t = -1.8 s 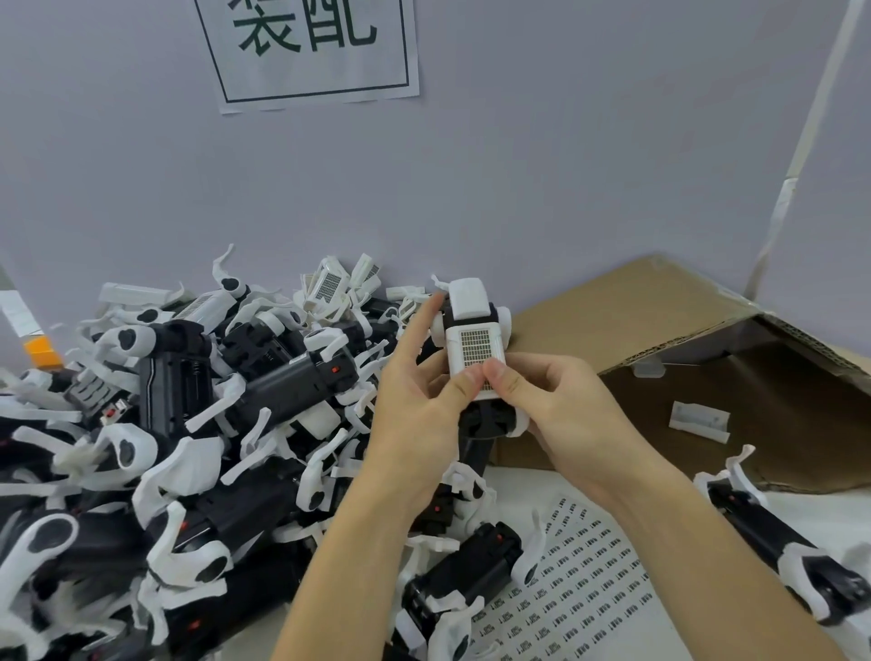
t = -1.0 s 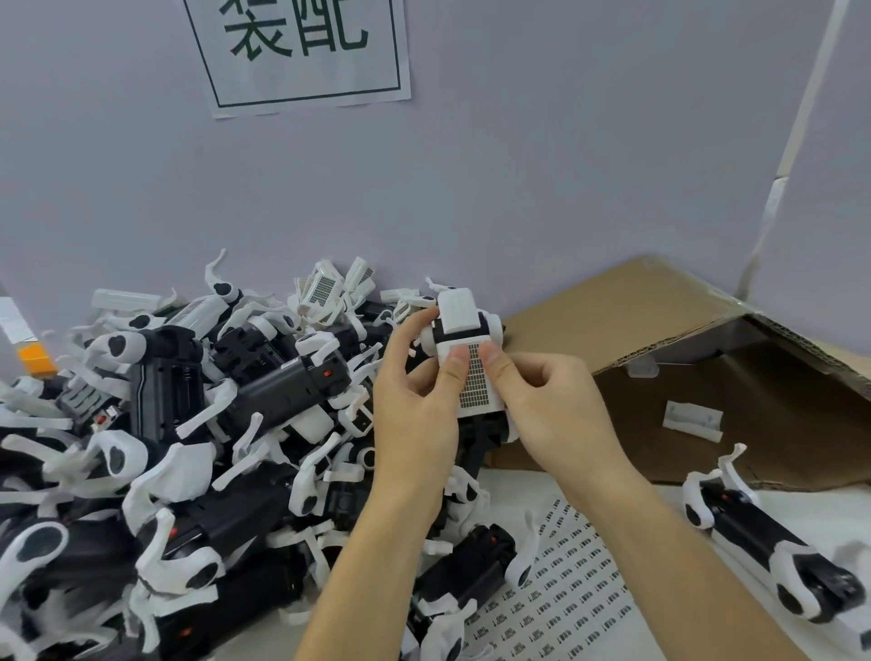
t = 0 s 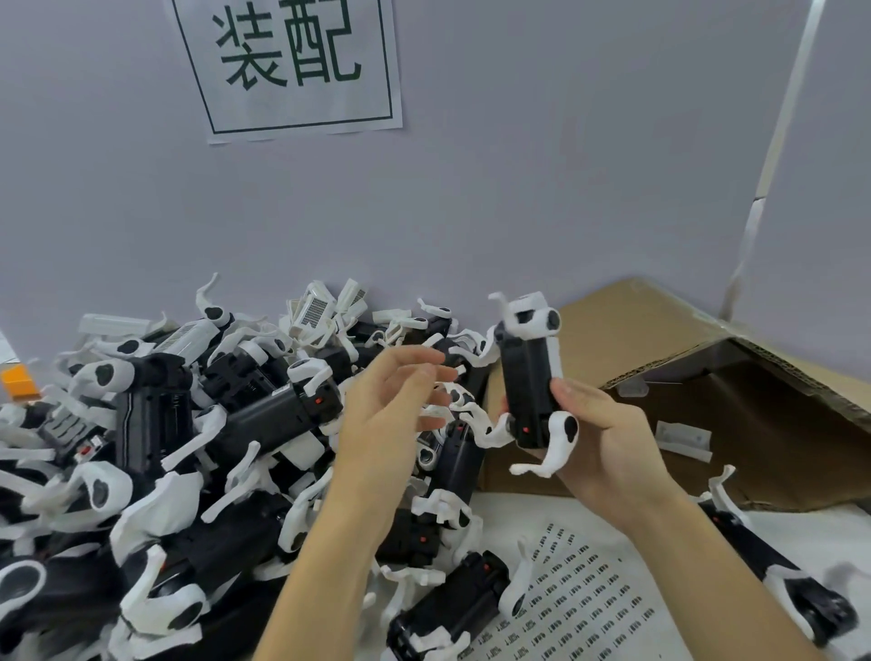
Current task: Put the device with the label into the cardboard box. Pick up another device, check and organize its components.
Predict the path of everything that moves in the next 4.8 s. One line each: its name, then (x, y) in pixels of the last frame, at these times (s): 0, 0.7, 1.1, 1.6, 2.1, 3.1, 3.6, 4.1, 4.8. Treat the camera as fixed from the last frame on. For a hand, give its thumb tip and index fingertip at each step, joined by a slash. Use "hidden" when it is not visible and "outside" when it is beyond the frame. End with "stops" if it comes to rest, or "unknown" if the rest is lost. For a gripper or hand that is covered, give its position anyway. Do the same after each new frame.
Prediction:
black and white robot dog toy: (531, 375) (478, 379) (558, 308) hidden hidden hidden hidden hidden hidden
black and white robot dog toy: (456, 463) (456, 463) (456, 463) (456, 463) (433, 453) (448, 356) (441, 359) (423, 384) (438, 391)
left hand: (429, 370)/(449, 360) (440, 350)/(433, 348) (376, 354)/(384, 345) (448, 413)/(452, 409) (440, 449)/(430, 446) (411, 354)/(491, 394) (469, 384)/(480, 374) (441, 372)/(454, 371) (464, 397)/(467, 384)
right hand: (542, 388)/(506, 379) (481, 410)/(480, 383) (568, 305)/(555, 305) (507, 411)/(482, 417) (433, 399)/(436, 388) (494, 356)/(479, 350) (443, 410)/(454, 392) (418, 436)/(443, 375) (449, 444)/(434, 386)

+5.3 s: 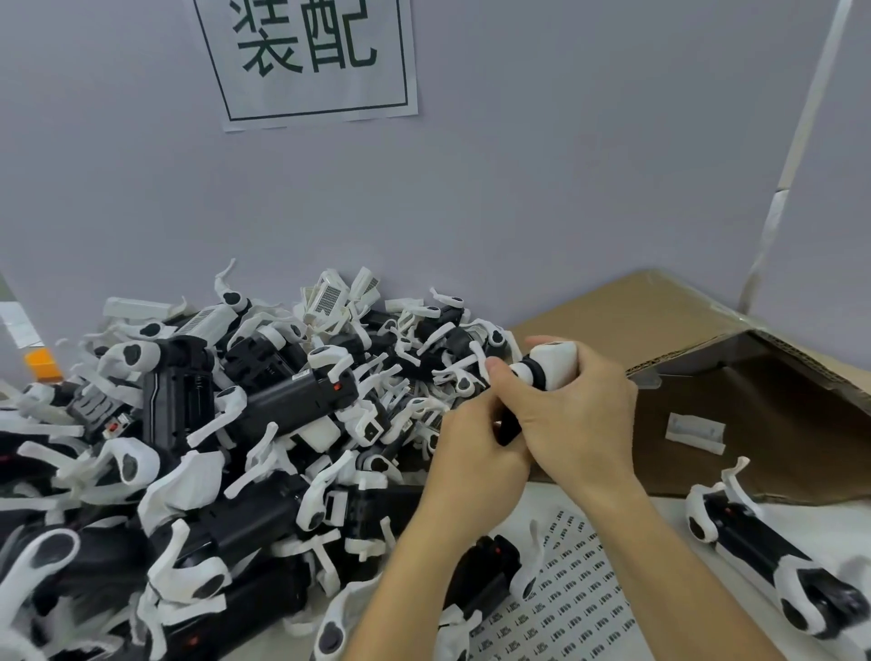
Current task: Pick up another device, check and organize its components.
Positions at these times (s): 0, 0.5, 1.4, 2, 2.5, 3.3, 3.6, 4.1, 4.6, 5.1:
black and white robot dog toy: (527, 386) (477, 366) (440, 375) (436, 371) (439, 370) (425, 370) (405, 369) (397, 372) (384, 368) (363, 362)
left hand: (529, 430)/(550, 423) (493, 379)/(488, 362) (415, 360)/(460, 350) (413, 361)/(451, 348) (417, 361)/(449, 344) (400, 348)/(444, 345) (380, 343)/(406, 333) (372, 345)/(401, 339) (366, 343)/(386, 337) (352, 335)/(352, 315)
right hand: (481, 358)/(518, 348) (549, 319)/(573, 284) (461, 411)/(449, 391) (459, 416)/(433, 388) (460, 410)/(436, 385) (498, 449)/(462, 376) (522, 422)/(496, 419) (479, 435)/(452, 441) (452, 373)/(432, 388) (468, 392)/(471, 411)

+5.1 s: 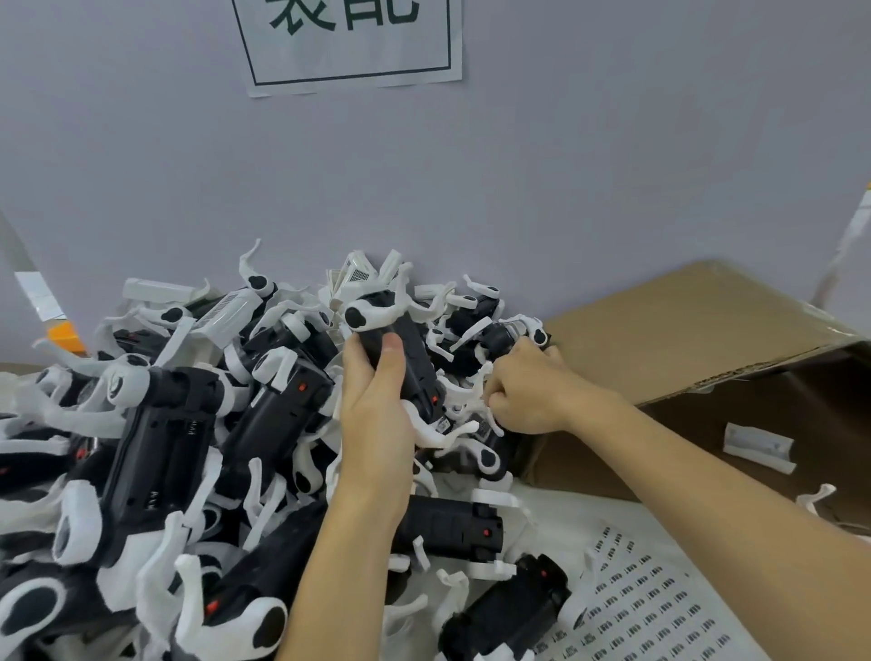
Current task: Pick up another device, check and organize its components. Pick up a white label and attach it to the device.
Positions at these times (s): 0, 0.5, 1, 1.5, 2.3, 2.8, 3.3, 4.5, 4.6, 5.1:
black and white robot dog toy: (404, 363) (414, 362) (424, 368) (427, 367) (480, 382) (496, 395) (500, 393) (522, 385) (524, 387) (533, 388)
white barcode label cover: hidden hidden hidden hidden (597, 379) (593, 362) (596, 376) (524, 390) (524, 391) (535, 392)
left hand: (393, 332)/(390, 308) (400, 334)/(402, 307) (407, 340)/(428, 326) (410, 337)/(428, 321) (482, 356)/(501, 359) (514, 382)/(517, 390) (503, 369)/(512, 372) (507, 346)/(545, 365) (504, 345)/(546, 367) (503, 357)/(549, 377)
right hand: (509, 393)/(513, 414) (484, 392)/(472, 392) (486, 393)/(479, 391) (472, 401)/(477, 392) (604, 368)/(589, 339) (597, 371)/(565, 365) (592, 360)/(565, 372) (541, 358)/(504, 361) (544, 350)/(502, 357) (549, 349)/(511, 370)

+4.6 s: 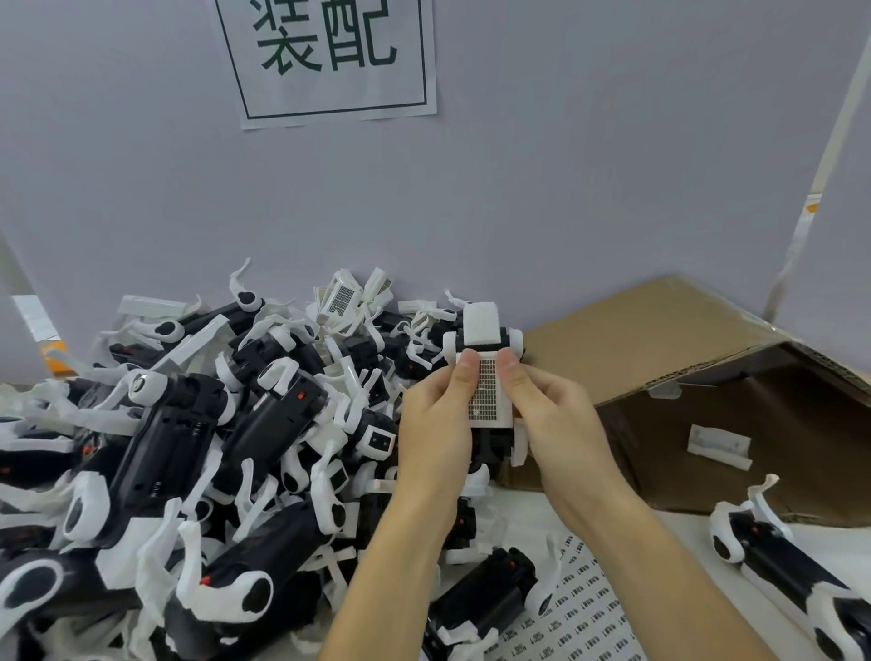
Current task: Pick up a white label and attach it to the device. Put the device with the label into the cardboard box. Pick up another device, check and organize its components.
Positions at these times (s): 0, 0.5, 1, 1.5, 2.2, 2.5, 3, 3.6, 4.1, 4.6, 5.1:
black and white robot dog toy: (487, 386) (496, 387) (500, 380) (489, 379) (513, 400) (705, 263) hidden hidden hidden hidden hidden
black and white robot dog toy: hidden hidden hidden hidden hidden (482, 435) (482, 435) (482, 435) (467, 440) (496, 391) (513, 373)
left hand: (470, 349)/(508, 368) (470, 360)/(512, 378) (493, 388)/(515, 367) (497, 383)/(503, 363) (399, 342)/(429, 330) (401, 350)/(427, 330) (422, 393)/(447, 391) (418, 390)/(443, 388) (420, 390)/(443, 392) (426, 405)/(459, 405) (520, 390)/(523, 382)
right hand: (502, 350)/(467, 359) (508, 351)/(475, 371) (507, 370)/(487, 355) (499, 367)/(483, 361) (528, 382)/(512, 398) (680, 276)/(651, 291) (565, 400)/(535, 404) (499, 475)/(470, 444) (458, 450)/(456, 453) (528, 369)/(507, 380) (551, 343)/(521, 365)

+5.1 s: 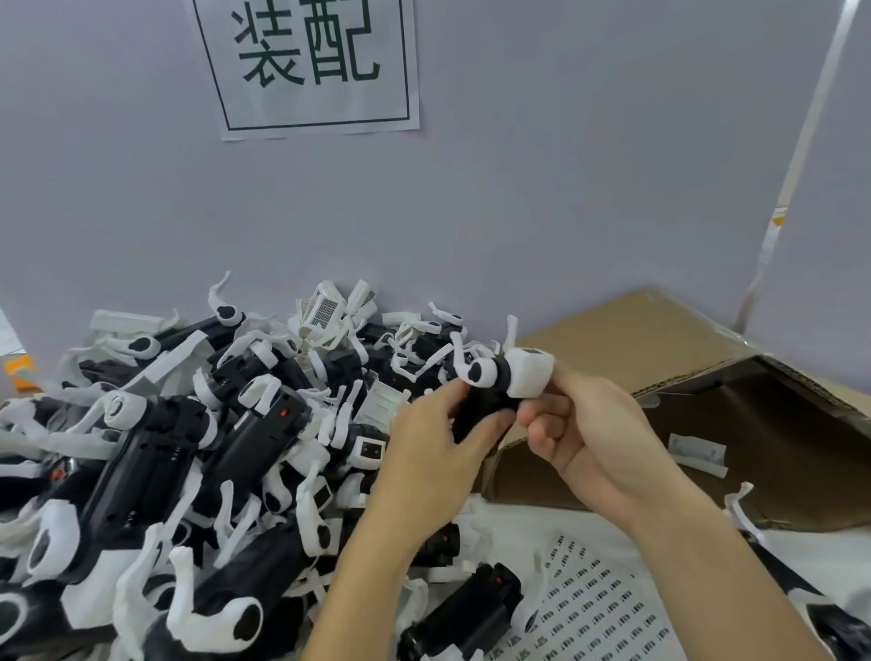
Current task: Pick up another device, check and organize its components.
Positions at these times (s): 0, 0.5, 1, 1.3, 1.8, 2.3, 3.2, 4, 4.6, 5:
black and white robot dog toy: (497, 388) (452, 380) (450, 379) (429, 384) (440, 383) (528, 389) (428, 389) (446, 390) (498, 390) (472, 393)
left hand: (503, 404)/(507, 396) (430, 351)/(471, 378) (435, 358)/(473, 376) (423, 362)/(450, 379) (437, 367)/(457, 377) (528, 415)/(553, 411) (452, 346)/(454, 364) (433, 369)/(446, 360) (511, 428)/(533, 415) (467, 389)/(475, 361)
right hand: (534, 357)/(504, 379) (491, 383)/(462, 382) (468, 412)/(465, 374) (422, 434)/(449, 370) (428, 434)/(450, 399) (483, 366)/(520, 367) (537, 360)/(522, 354) (436, 430)/(469, 369) (465, 402)/(495, 336) (455, 418)/(496, 293)

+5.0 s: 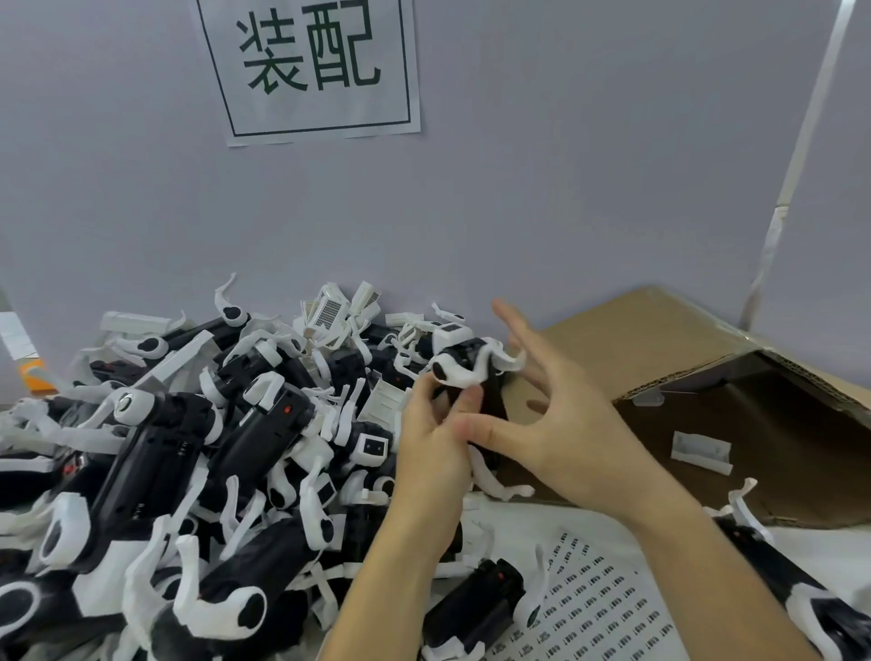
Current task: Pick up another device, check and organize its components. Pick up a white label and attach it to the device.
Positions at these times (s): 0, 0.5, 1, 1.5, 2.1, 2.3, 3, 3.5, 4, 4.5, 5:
black and white robot dog toy: (471, 388) (429, 380) (430, 378) (441, 377) (441, 374) (440, 372) (438, 370) (422, 365) (391, 366) stops
left hand: (467, 386)/(474, 359) (406, 366)/(432, 356) (406, 364)/(431, 356) (419, 362)/(438, 353) (416, 362)/(435, 349) (414, 357)/(436, 348) (415, 352)/(438, 345) (391, 345)/(416, 337) (363, 340)/(398, 334) (357, 338)/(391, 337) (358, 337)/(389, 335)
right hand: (453, 412)/(493, 290) (458, 405)/(445, 408) (469, 420)/(442, 417) (464, 409)/(446, 412) (470, 415)/(448, 408) (471, 411)/(450, 409) (475, 413)/(448, 403) (468, 399)/(450, 407) (483, 456)/(466, 447) (450, 467)/(448, 475) (423, 488)/(443, 469)

